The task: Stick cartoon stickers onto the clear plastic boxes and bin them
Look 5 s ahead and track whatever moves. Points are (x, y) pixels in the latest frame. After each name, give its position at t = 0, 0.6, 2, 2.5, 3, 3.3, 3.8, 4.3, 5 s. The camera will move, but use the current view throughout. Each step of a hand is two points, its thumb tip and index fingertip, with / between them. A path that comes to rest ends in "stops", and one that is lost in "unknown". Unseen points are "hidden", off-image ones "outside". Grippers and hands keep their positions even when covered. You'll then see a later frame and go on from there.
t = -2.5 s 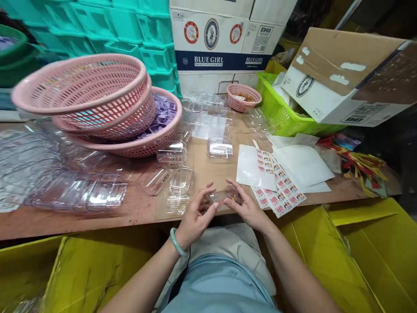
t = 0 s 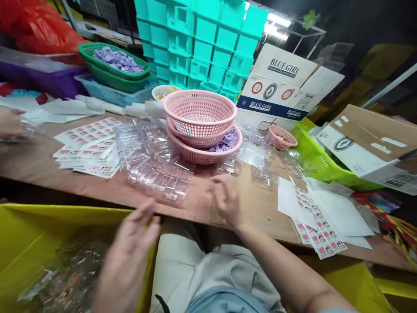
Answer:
bunch of clear plastic boxes: (227, 167) (224, 169) (102, 208) (54, 284) hidden hidden hidden hidden hidden
clear plastic box: (261, 179) (261, 179) (261, 179) (261, 179) (261, 179) (261, 179) (251, 186) (253, 194) (255, 187)
clear plastic box: (263, 174) (263, 174) (263, 174) (263, 174) (263, 174) (263, 174) (253, 179) (250, 184) (253, 178)
clear plastic box: (264, 169) (264, 169) (264, 169) (264, 169) (264, 169) (264, 169) (256, 172) (249, 174) (252, 169)
left hand: (155, 225)/(151, 205) (231, 177)/(218, 166) unknown
right hand: (215, 185)/(211, 178) (236, 169)/(233, 154) (119, 202)/(116, 187) unknown

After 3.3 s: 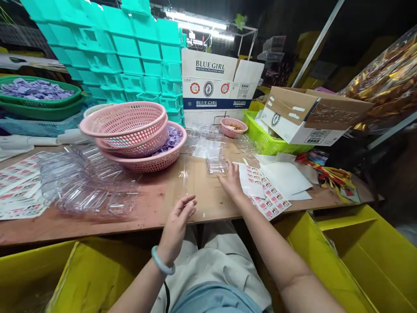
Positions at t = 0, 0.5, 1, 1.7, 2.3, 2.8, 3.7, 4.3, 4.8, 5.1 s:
clear plastic box: (218, 170) (204, 179) (204, 186) (205, 179) stops
clear plastic box: (217, 165) (205, 172) (202, 177) (203, 171) stops
clear plastic box: (216, 161) (206, 165) (200, 168) (201, 163) stops
mostly used sticker sheet: (251, 180) (251, 180) (251, 180) (245, 179) (233, 180) (233, 186) stops
left hand: (193, 202)/(195, 197) (206, 176)/(201, 170) (208, 185)/(205, 177) (203, 172)/(202, 173) (234, 185)/(236, 184) (237, 186)/(233, 181) (233, 182)/(230, 178) (235, 182)/(231, 178) stops
right hand: (219, 175)/(223, 161) (219, 180)/(216, 167) (207, 163)/(205, 159) (242, 195)/(234, 179) (240, 197)/(234, 191) (242, 187)/(241, 182) (246, 184)/(241, 182) (245, 182)/(242, 181) (244, 181)/(241, 181) (240, 184)/(239, 181)

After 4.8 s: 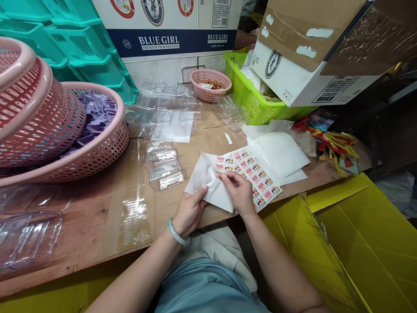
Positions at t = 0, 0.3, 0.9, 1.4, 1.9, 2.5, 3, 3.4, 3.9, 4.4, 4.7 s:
mostly used sticker sheet: (210, 181) (208, 179) (208, 177) (210, 178) (218, 168) stops
cartoon sticker: hidden hidden hidden hidden hidden (187, 184) (181, 174) (182, 184) stops
left hand: (210, 184)/(206, 171) (211, 183)/(209, 171) (207, 181)/(203, 169) (208, 179)/(203, 169) (186, 205)/(201, 210) (152, 198)/(155, 194) (157, 195)/(156, 174) (156, 200)/(156, 178) stops
right hand: (223, 177)/(220, 177) (217, 183)/(217, 177) (219, 177)/(217, 177) (223, 171)/(221, 169) (205, 201)/(197, 198) (188, 181)/(192, 184) (169, 174)/(174, 182) (169, 184)/(170, 185) (168, 185)/(168, 184) (166, 184)/(167, 185) (165, 183)/(166, 182)

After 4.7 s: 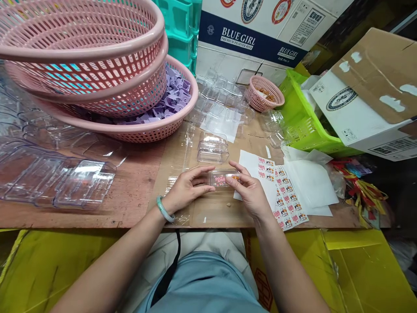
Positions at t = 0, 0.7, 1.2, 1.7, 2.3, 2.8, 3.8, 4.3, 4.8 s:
clear plastic box: (223, 178) (222, 179) (217, 179) (149, 163) stops
clear plastic box: (212, 153) (212, 153) (212, 153) (213, 155) (222, 175) (211, 181) (204, 165) stops
mostly used sticker sheet: (257, 176) (257, 176) (257, 176) (257, 176) (257, 176) (257, 176) (229, 202) (223, 211) (250, 194)
cartoon sticker: (223, 180) (222, 183) (217, 184) (151, 166) stops
left hand: (215, 188)/(216, 169) (221, 181)/(216, 173) (213, 184)/(209, 176) (153, 174)/(147, 160) (225, 202)/(220, 173) (216, 196)/(224, 181) (242, 212)/(243, 208) (238, 225)/(247, 211) (246, 206)/(249, 200)
right hand: (227, 178)/(223, 177) (229, 180)/(232, 186) (223, 177)/(225, 167) (223, 154)/(226, 144) (231, 168)/(242, 150) (219, 198)/(229, 167) (252, 230)/(256, 208) (251, 212)/(252, 202) (322, 190)/(313, 184)

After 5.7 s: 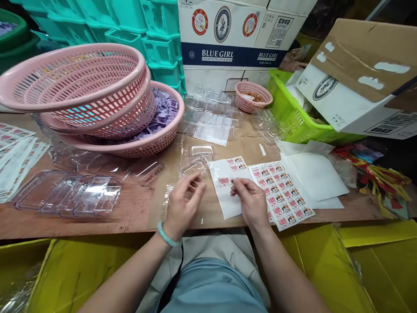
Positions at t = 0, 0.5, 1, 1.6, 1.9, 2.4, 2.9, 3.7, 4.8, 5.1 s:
clear plastic box: (194, 168) (200, 191) (202, 196) (209, 200) (210, 200) (211, 200) (211, 200) (212, 198) (156, 186) (156, 186)
mostly used sticker sheet: (233, 185) (233, 185) (233, 185) (233, 185) (233, 185) (233, 185) (233, 185) (233, 185) (237, 188) (233, 201)
cartoon sticker: (227, 181) (215, 175) (206, 189) (208, 198) (209, 200) (208, 200) (208, 200) (209, 200) hidden hidden
left hand: (202, 181)/(201, 173) (194, 201)/(195, 187) (196, 205)/(197, 184) (201, 213)/(202, 191) (202, 214)/(202, 191) (202, 214)/(202, 191) (202, 214)/(202, 191) (206, 201)/(204, 194) (191, 213)/(191, 205) (208, 188)/(199, 176)
right hand: (236, 180)/(235, 182) (222, 176)/(223, 179) (211, 185)/(214, 188) (213, 196)/(217, 200) (213, 198)/(217, 201) (213, 199)/(216, 202) (212, 199)/(214, 202) (223, 196)/(224, 193) (232, 228)/(221, 209) (234, 236)/(225, 221)

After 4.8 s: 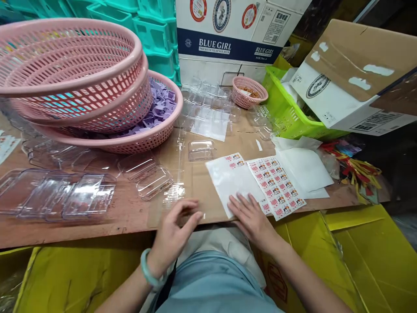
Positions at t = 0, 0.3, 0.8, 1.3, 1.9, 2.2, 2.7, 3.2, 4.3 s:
mostly used sticker sheet: (236, 183) (238, 197) (218, 219) (221, 219) (242, 206) (249, 200) (252, 190) (252, 191) (256, 193)
left hand: (197, 209)/(195, 201) (213, 184)/(201, 172) (206, 191)/(222, 193) (217, 194)/(219, 195) (236, 183)/(240, 182) (244, 180)/(245, 182) (248, 177)/(249, 176) (248, 181)/(247, 178) (216, 157)/(212, 144)
right hand: (235, 222)/(225, 204) (240, 229)/(234, 215) (228, 207)/(225, 192) (226, 205)/(224, 192) (243, 192)/(242, 180) (252, 185)/(246, 179) (253, 182)/(252, 176) (254, 179)/(251, 175) (234, 152)/(231, 155)

